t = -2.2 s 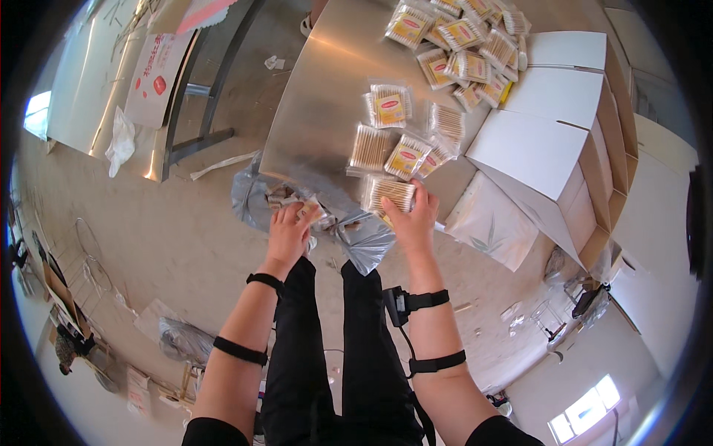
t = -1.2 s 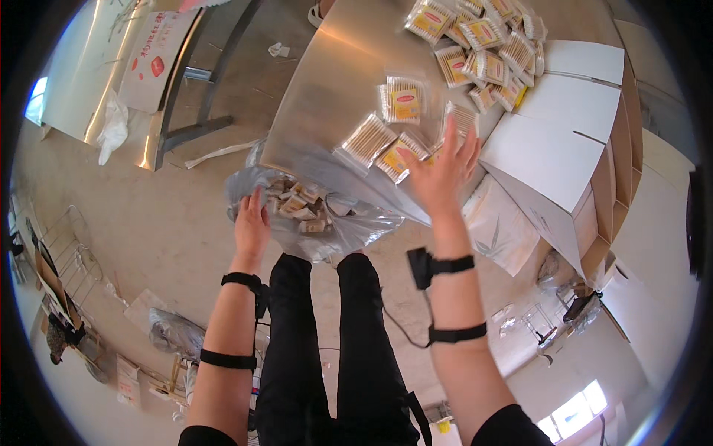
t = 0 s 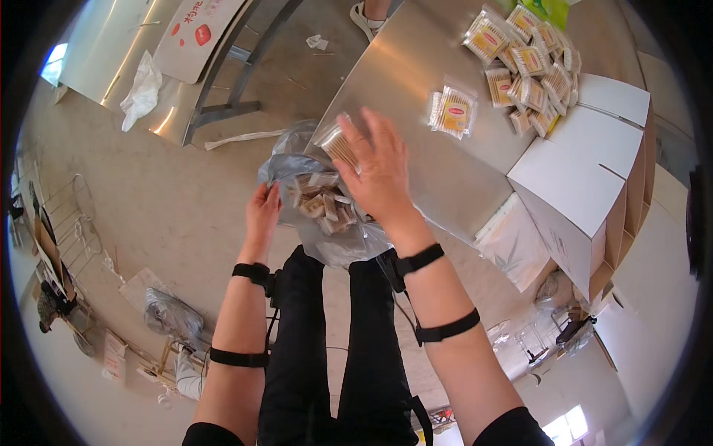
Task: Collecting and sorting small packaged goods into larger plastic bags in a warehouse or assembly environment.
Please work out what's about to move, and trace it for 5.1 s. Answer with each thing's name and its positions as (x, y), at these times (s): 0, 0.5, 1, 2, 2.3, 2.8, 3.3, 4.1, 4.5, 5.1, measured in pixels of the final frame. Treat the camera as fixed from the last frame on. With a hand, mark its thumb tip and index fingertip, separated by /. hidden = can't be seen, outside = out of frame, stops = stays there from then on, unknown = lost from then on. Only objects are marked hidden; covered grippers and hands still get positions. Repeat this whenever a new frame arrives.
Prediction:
large gray plastic bag: (321, 203) (340, 201) (354, 197) (358, 208) (346, 207) (340, 202) (336, 202) (365, 209) (359, 206) (348, 208)
small stack of cotton swab packs: (452, 111) (452, 111) (329, 185) hidden hidden hidden hidden hidden hidden hidden
bunch of cotton swab packs: (508, 60) (508, 60) (508, 60) (461, 99) (425, 134) (343, 201) hidden hidden hidden hidden
yellow-label cotton swab pack: hidden hidden hidden (380, 103) (348, 126) (348, 126) (322, 198) hidden hidden hidden
bunch of cotton swab packs: hidden hidden hidden (526, 167) (485, 205) (485, 205) (485, 205) (485, 205) (477, 159) (416, 196)
bunch of cotton swab packs: hidden hidden hidden hidden hidden hidden hidden hidden (476, 130) (451, 149)
left hand: (276, 183)/(279, 189) (263, 174)/(270, 181) (276, 181)/(285, 176) (285, 184)/(292, 178) (285, 181)/(294, 179) (288, 179)/(299, 176) (278, 177)/(292, 170) (285, 183)/(295, 177) (285, 182)/(295, 177) (292, 182)/(304, 177)
right hand: (351, 156)/(351, 125) (457, 109)/(484, 87) (342, 223)/(359, 195) (438, 103)/(469, 74) (409, 137)/(443, 106) (350, 221)/(374, 197) (339, 225)/(345, 188) (524, 124)/(554, 122) (485, 121)/(511, 115) (421, 202)/(459, 190)

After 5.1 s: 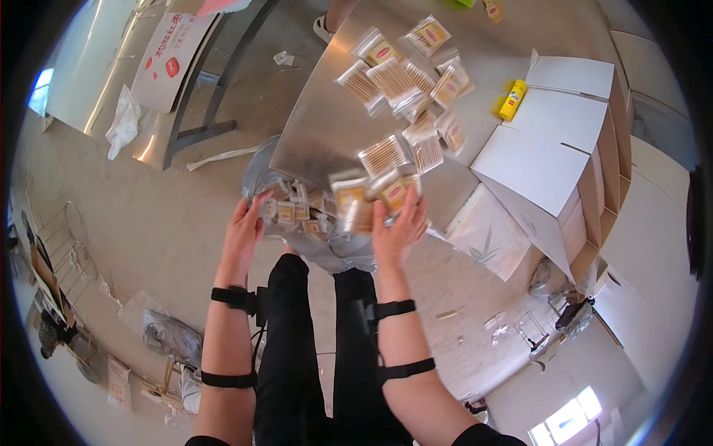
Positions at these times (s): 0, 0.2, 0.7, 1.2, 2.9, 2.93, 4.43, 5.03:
large gray plastic bag: (312, 217) (314, 214) (313, 214) (304, 210) (294, 209) (296, 211) (294, 210) (300, 209)
bunch of cotton swab packs: (373, 198) (327, 211) hidden hidden hidden hidden hidden hidden
bunch of cotton swab packs: (403, 149) (403, 149) (386, 154) hidden hidden hidden hidden hidden
heap of cotton swab packs: (401, 74) (401, 74) (401, 74) (401, 74) (311, 162) (305, 172) hidden hidden
left hand: (258, 198)/(269, 192) (258, 199)/(270, 193) (253, 199)/(266, 194) (253, 201)/(265, 197) (251, 196)/(264, 192) (251, 195)/(263, 191) (235, 199)/(247, 189) (239, 199)/(250, 189)
right hand: (380, 204)/(417, 188) (331, 232)/(364, 212) (397, 134)/(430, 111) (347, 191)/(382, 165) (296, 174)/(298, 130) (298, 185)/(296, 142) (350, 182)/(377, 179) (330, 229)/(347, 220)

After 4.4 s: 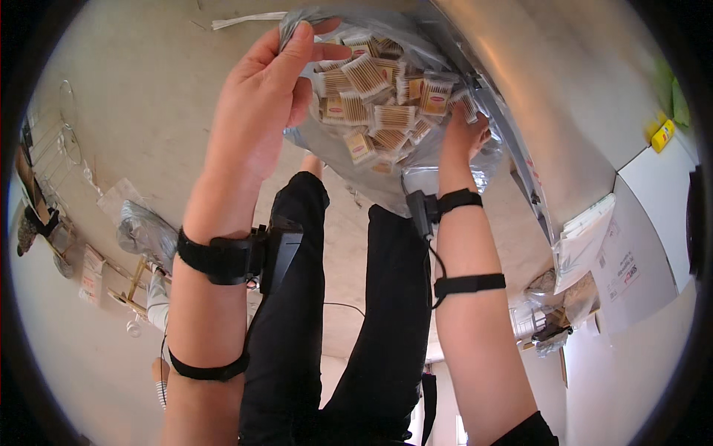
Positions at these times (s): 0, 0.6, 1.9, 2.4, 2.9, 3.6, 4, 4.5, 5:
large gray plastic bag: (379, 106) (398, 106) (417, 354) (400, 405) (391, 420) (407, 416) (419, 411) (424, 403) (422, 399)
left hand: (305, 30)/(331, 29) (315, 35)/(337, 31) (528, 283)/(512, 268) (451, 403)/(445, 399) (427, 411)/(424, 408) (434, 407)/(433, 406) (442, 405)/(441, 404) (448, 398)/(447, 398) (439, 395)/(438, 394)
right hand: (456, 102)/(484, 115) (411, 153)/(437, 149) (405, 374)/(396, 376) (360, 407)/(360, 404) (342, 430)/(344, 429) (376, 424)/(378, 424) (392, 417)/(394, 417) (403, 407)/(404, 405) (403, 404)/(404, 403)

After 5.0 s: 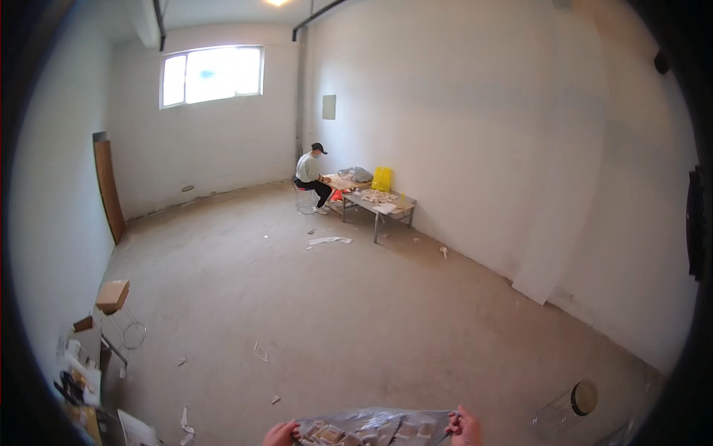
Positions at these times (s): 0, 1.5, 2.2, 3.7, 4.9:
large gray plastic bag: (373, 429) (339, 224) (337, 190) (350, 196) (352, 211)
left hand: (291, 423)/(295, 424) (306, 222)/(309, 225) (315, 185)/(317, 187) (336, 190)/(335, 191) (350, 213)/(353, 212)
right hand: (458, 409)/(453, 415) (377, 223)/(375, 225) (367, 193)/(365, 195) (367, 204)/(368, 204) (367, 212)/(366, 212)

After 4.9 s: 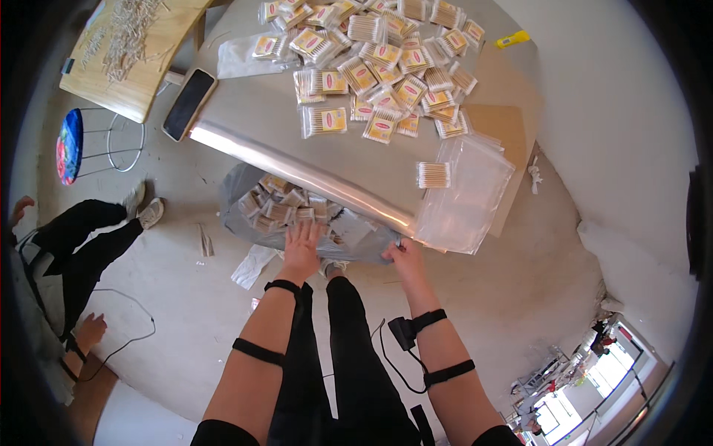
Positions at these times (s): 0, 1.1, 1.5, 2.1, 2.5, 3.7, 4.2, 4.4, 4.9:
large gray plastic bag: (306, 214) (312, 219) (305, 224) (305, 219) (307, 220) (306, 224) (303, 221) (287, 225) (309, 226)
bunch of cotton swab packs: (390, 117) (401, 108) (358, 153) hidden hidden hidden hidden hidden hidden
bunch of cotton swab packs: hidden hidden (371, 93) (371, 93) (371, 97) (347, 118) (310, 222) hidden hidden
yellow-label cotton swab pack: hidden hidden hidden hidden hidden (296, 160) (296, 160) (296, 160) (290, 185)
left hand: (314, 250)/(318, 223) (309, 265)/(311, 265) (306, 269)/(309, 269) (301, 269)/(305, 269) (302, 269)/(308, 268) (300, 271)/(305, 270) (301, 269)/(305, 266) (311, 275)/(314, 260) (388, 270)/(382, 258)
right hand: (390, 245)/(390, 250) (424, 106)/(456, 81) (350, 173)/(370, 132) (381, 155)/(402, 126) (364, 113)/(386, 81) (342, 117)/(353, 84) (308, 253)/(304, 223) (314, 198)/(314, 162) (313, 163)/(311, 129)

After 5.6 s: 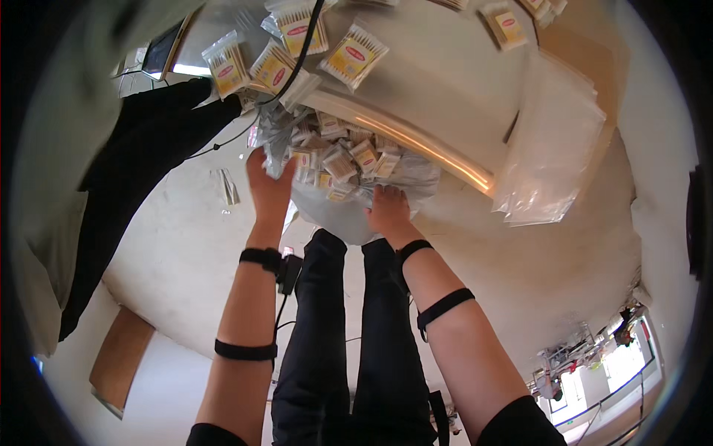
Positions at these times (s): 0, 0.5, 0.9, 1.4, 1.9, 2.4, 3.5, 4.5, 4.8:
large gray plastic bag: (345, 176) (322, 178) (342, 168) (358, 181) (352, 186) (324, 159) (351, 166) (363, 186) (369, 184)
left hand: (292, 166)/(266, 152) (231, 128)/(237, 121) (228, 161)/(236, 151) (383, 75)/(399, 64) (328, 139)/(369, 156) (214, 118)/(227, 108) (217, 121)/(226, 112) (332, 109)/(349, 110) (318, 146)/(333, 150)
right hand: (368, 211)/(376, 192) (379, 206)/(382, 203) (395, 208)/(402, 205) (429, 202)/(428, 192) (419, 187)/(416, 188) (410, 171)/(416, 155) (467, 207)/(460, 202) (457, 207)/(454, 206) (460, 206)/(457, 204)

